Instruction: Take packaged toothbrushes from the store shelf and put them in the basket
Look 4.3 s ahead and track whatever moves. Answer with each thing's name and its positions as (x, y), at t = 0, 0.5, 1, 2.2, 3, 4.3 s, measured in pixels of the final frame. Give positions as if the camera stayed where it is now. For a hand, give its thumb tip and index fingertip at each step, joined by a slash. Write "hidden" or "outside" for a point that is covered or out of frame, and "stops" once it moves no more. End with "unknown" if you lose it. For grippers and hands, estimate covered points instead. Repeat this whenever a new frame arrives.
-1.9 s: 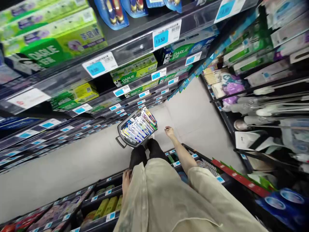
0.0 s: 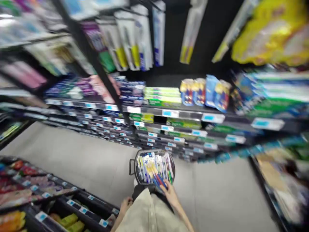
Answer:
yellow twin pack of red and blue toothbrushes: (155, 173) (123, 174) (82, 161) (45, 134) (38, 76) (29, 72)
left hand: (136, 199)/(133, 200) (122, 177)/(126, 170) (77, 164)/(88, 158) (42, 133)/(44, 128) (52, 135)/(59, 136) (50, 139)/(56, 139)
right hand: (159, 184)/(160, 182) (127, 187)/(129, 181) unknown

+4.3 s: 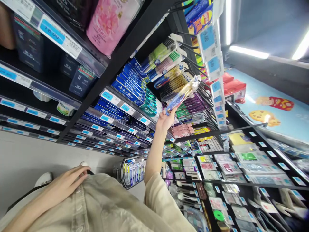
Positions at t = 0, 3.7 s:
left hand: (87, 174)/(92, 170) (137, 178)/(135, 177)
right hand: (178, 106)/(171, 103) (148, 209)/(144, 208)

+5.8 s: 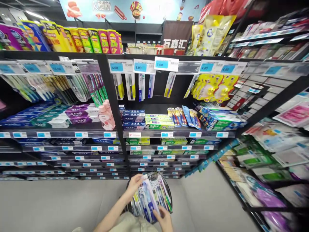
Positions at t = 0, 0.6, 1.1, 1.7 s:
white and blue toothbrush pack: (149, 197) (148, 189) (165, 156) (166, 101)
left hand: (145, 178)/(145, 178) (142, 165)/(144, 164) (135, 165)/(136, 161) (129, 171)/(130, 167)

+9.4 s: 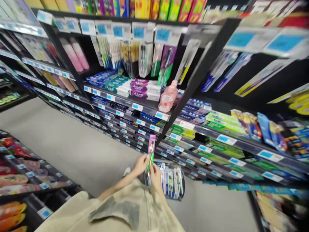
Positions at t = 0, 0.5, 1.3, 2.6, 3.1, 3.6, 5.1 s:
purple and green toothbrush pack: (151, 153) (127, 146) (153, 114) hidden hidden (167, 67) (167, 67)
left hand: (150, 159)/(149, 162) (127, 149)/(129, 151) (130, 150)/(132, 154) unknown
right hand: (149, 166)/(148, 165) (122, 157)/(122, 159) (142, 121)/(146, 119) unknown

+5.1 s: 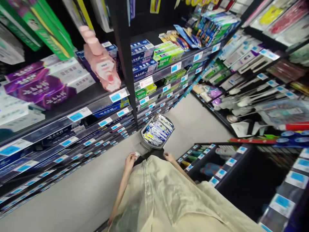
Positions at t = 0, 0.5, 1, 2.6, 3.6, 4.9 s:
white toothbrush pack with blue label: hidden hidden hidden hidden (150, 141) (127, 139)
left hand: (135, 155)/(135, 154) (139, 156)/(139, 158) (152, 151)/(153, 151) (163, 161)/(165, 161) unknown

